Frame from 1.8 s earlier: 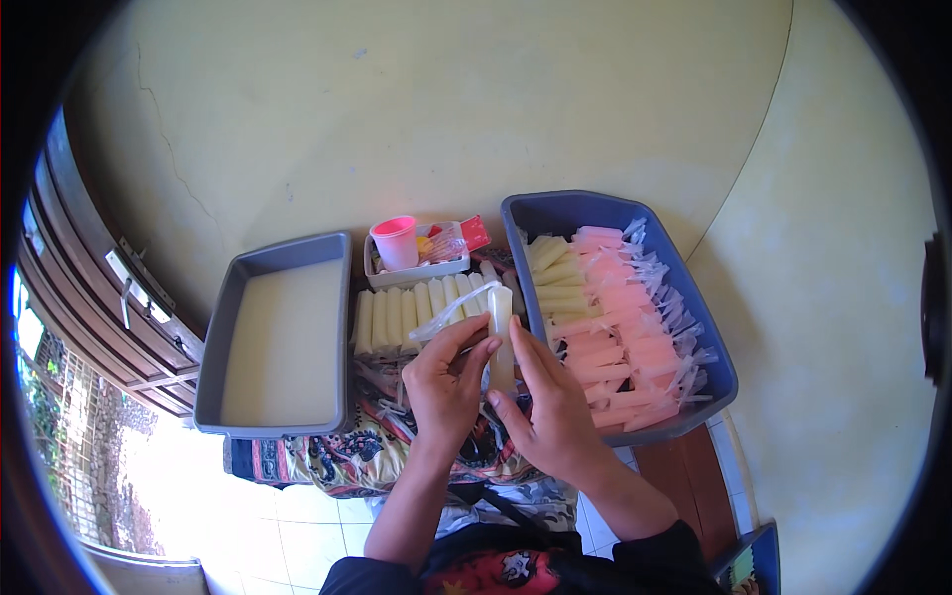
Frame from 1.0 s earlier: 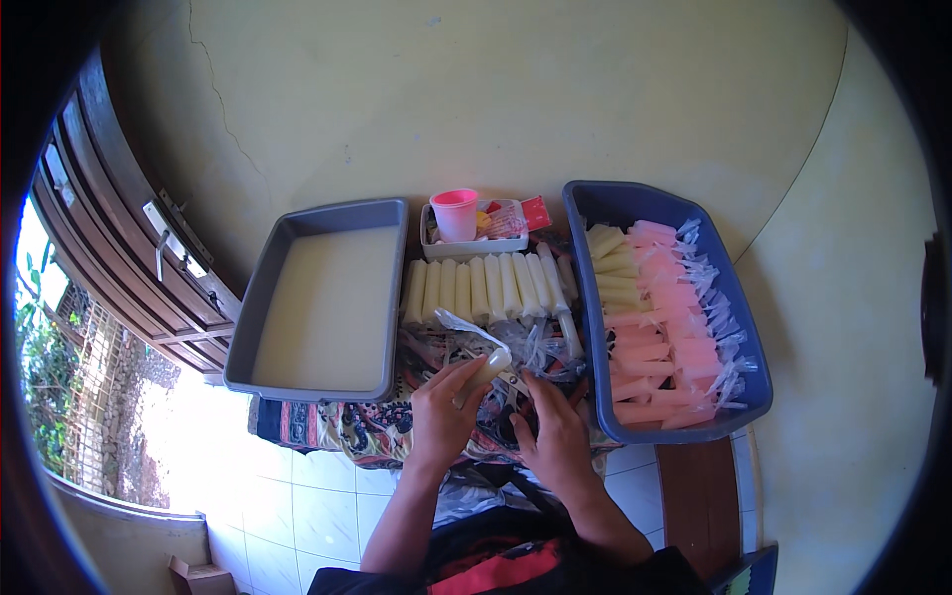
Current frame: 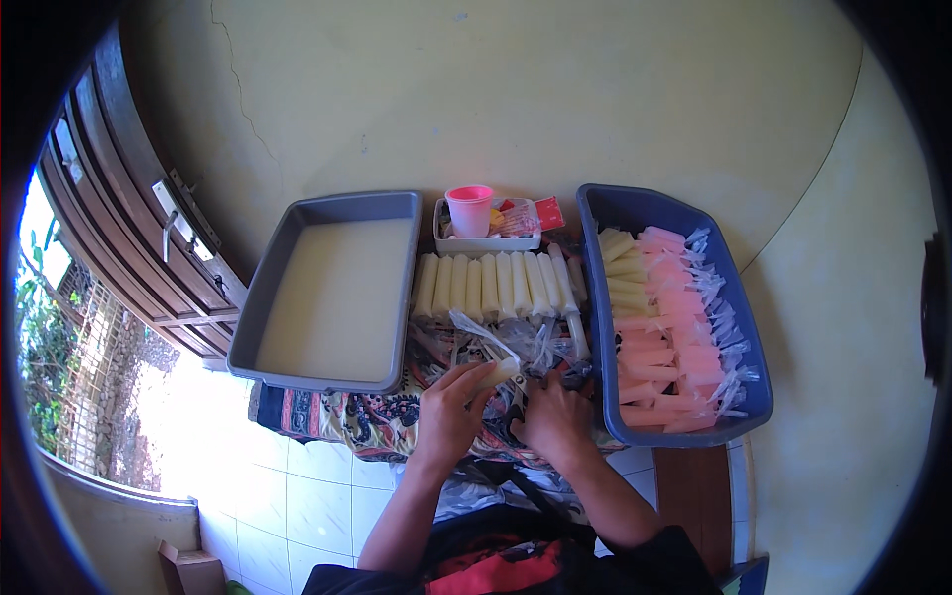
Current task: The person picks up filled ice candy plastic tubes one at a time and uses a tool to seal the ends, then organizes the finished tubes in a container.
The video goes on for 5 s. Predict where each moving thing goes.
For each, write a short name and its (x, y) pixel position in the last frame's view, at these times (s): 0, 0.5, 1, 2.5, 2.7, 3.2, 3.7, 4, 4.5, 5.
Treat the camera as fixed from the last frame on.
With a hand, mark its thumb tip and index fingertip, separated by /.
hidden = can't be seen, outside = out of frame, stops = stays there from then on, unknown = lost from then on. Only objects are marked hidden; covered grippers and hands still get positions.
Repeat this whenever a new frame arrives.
black-handled scissors: (530, 391) (539, 399) (527, 404) (527, 412) (527, 410) (526, 410) (521, 413) (522, 411) (523, 393) (519, 391)
left hand: (493, 391)/(492, 363) (480, 381)/(480, 355) (476, 377)/(481, 357) (469, 384)/(476, 371) (469, 384)/(475, 371) (468, 386)/(473, 371) (469, 388)/(477, 374) (468, 388)/(475, 373) (468, 388)/(468, 368) (478, 389)/(470, 365)
right hand: (521, 422)/(537, 390) (528, 433)/(547, 390) (522, 459)/(543, 394) (513, 456)/(539, 398) (512, 455)/(541, 399) (506, 453)/(533, 396) (504, 454)/(524, 398) (502, 453)/(527, 402) (526, 433)/(528, 388) (524, 432)/(523, 385)

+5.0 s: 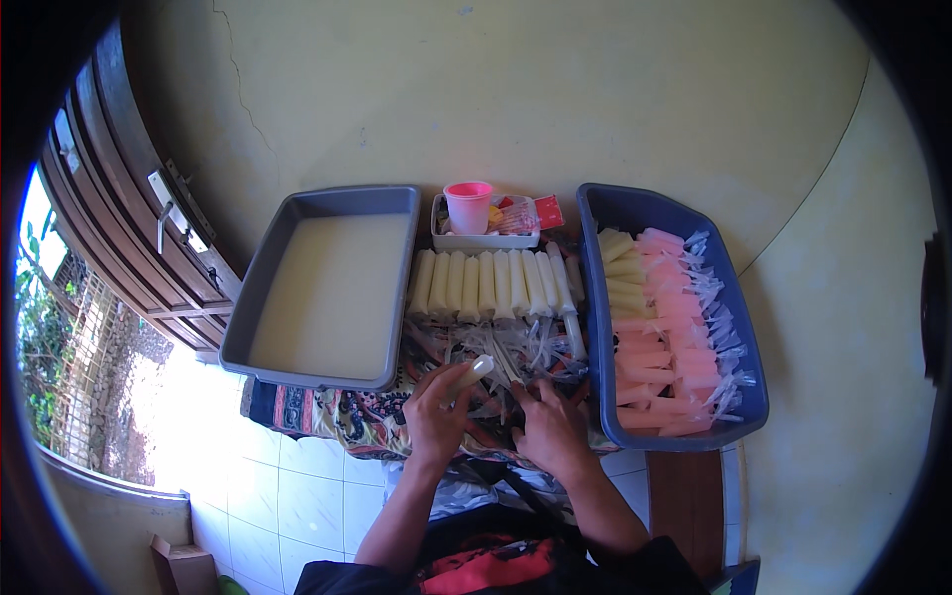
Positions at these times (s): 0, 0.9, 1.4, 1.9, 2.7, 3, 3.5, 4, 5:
pale yellow ice candy tube: (470, 376) (533, 302) (547, 278) (543, 276) (547, 276) (541, 282) stops
black-handled scissors: (513, 391) (519, 415) stops
left hand: (472, 388)/(464, 364) (533, 314)/(519, 284) (519, 305)/(537, 276) (530, 305)/(537, 279) (519, 317)/(530, 281) (512, 325)/(527, 292) (513, 367)/(522, 343) (600, 341)/(612, 320) (610, 301)/(607, 301)
right hand: (518, 432)/(518, 385) (522, 345)/(545, 304) (547, 303)/(559, 277) (543, 306)/(552, 282) (532, 325)/(549, 291) (531, 345)/(552, 301) (541, 398)/(572, 345) (630, 374)/(668, 326) (625, 315)/(630, 296)

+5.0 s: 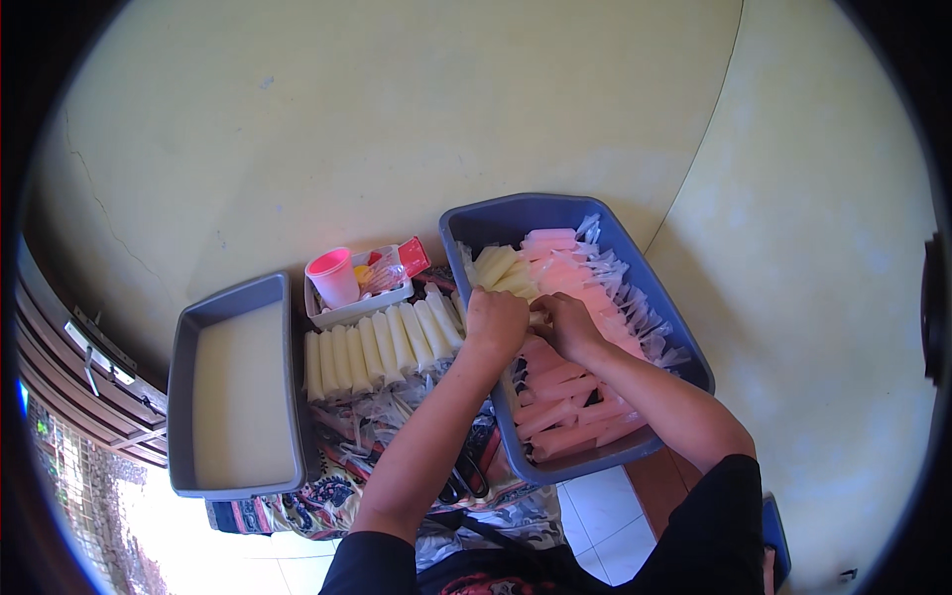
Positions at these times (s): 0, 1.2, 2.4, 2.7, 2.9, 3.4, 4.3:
pale yellow ice candy tube: (533, 318) (465, 355) (381, 440) (388, 446) (390, 445) (371, 429) (392, 445)
black-handled scissors: (467, 463) (467, 463) (450, 443) (452, 441) (453, 437) (458, 452) (443, 461)
left hand: (510, 322)/(508, 322) (466, 375)/(446, 337) (383, 450)/(372, 425) (388, 454)/(377, 429) (389, 455)/(379, 430) (373, 441)/(362, 408) (384, 466)/(387, 435)
right hand: (532, 329)/(532, 308) (479, 406)/(479, 379) (446, 474)/(446, 441) (454, 482)/(453, 444) (456, 479)/(454, 438) (448, 505)/(450, 432) (427, 516)/(434, 440)

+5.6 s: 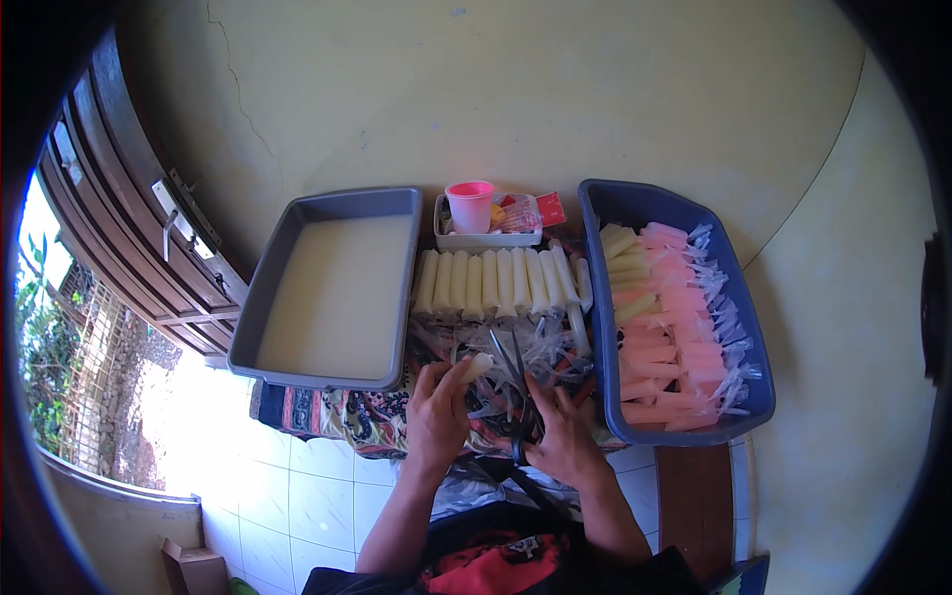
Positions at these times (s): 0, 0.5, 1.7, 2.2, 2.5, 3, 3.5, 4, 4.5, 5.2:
pale yellow ice candy tube: (472, 373) (478, 374) (503, 277) (499, 269) stops
left hand: (461, 387)/(470, 358) (472, 388)/(475, 358) (503, 283)/(490, 270) (499, 283)/(494, 267) (497, 286)/(491, 269) (487, 295)/(487, 278) (508, 364)/(515, 335) (592, 329)/(605, 300) (645, 296)/(646, 271) (620, 331)/(623, 310)
right hand: (516, 442)/(534, 373) (517, 426)/(523, 373) (503, 318)/(513, 274) (504, 293)/(508, 270) (504, 296)/(507, 271) (508, 314)/(522, 273) (539, 374)/(568, 329) (629, 360)/(665, 310) (674, 284)/(684, 255) (648, 322)/(648, 305)

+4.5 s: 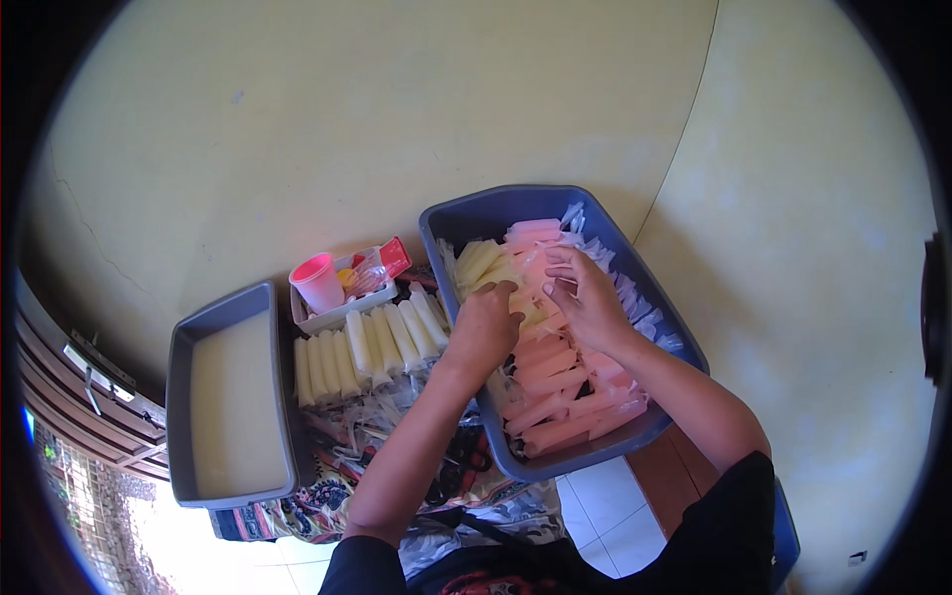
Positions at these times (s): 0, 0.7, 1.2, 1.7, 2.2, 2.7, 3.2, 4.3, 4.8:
pale yellow ice candy tube: (528, 318) (531, 319) (518, 311) (408, 406) (391, 425) (404, 428) (380, 438) (366, 423) (359, 418)
black-handled scissors: (443, 470) (443, 470) (443, 470) (443, 470) (443, 470) (443, 470) (440, 450) (449, 443) (451, 455)
left hand: (518, 311)/(511, 285) (511, 349)/(508, 327) (518, 311)/(501, 290) (409, 412)/(379, 386) (375, 434)/(343, 413) (396, 445)/(379, 422) (387, 445)/(368, 424) (374, 433)/(354, 411) (366, 426)/(345, 405)
right hand: (546, 287)/(548, 253) (539, 330)/(533, 312) (525, 349)/(527, 312) (403, 449)/(424, 366) (392, 436)/(402, 396) (400, 427)/(425, 404) (429, 462)/(436, 425) (456, 480)/(450, 435) (449, 504)/(449, 439)

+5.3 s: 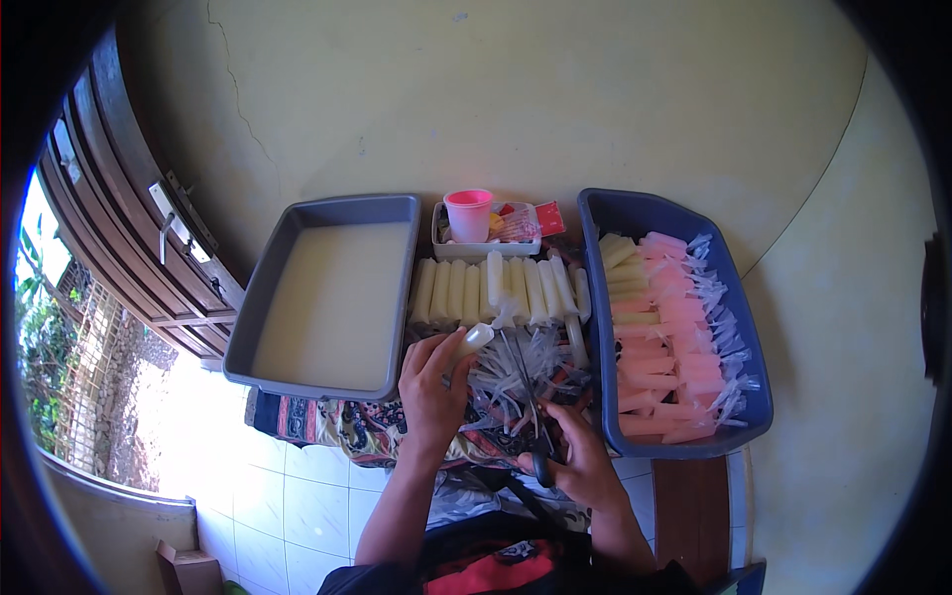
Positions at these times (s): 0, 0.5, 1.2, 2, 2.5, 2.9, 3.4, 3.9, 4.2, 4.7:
pale yellow ice candy tube: (469, 347) (483, 372) (482, 377) (476, 379) (464, 377) (470, 375) (489, 355) (515, 283) stops
black-handled scissors: (534, 409) (523, 409) (520, 407) (517, 417) (525, 395) (515, 393) (506, 389) stops
left hand: (470, 359)/(462, 330) (476, 385)/(482, 355) (478, 390)/(482, 361) (471, 392)/(475, 364) (471, 386)/(463, 359) (478, 386)/(467, 360) (492, 362)/(479, 342) (499, 300)/(497, 283) stops
right hand: (520, 458)/(537, 397) (512, 460)/(525, 388) (507, 454)/(523, 385) (502, 465)/(521, 400) (530, 440)/(528, 382) (530, 424)/(513, 386) (509, 400)/(510, 354) (514, 314)/(526, 281) (512, 302)/(521, 277) (509, 306)/(522, 280)

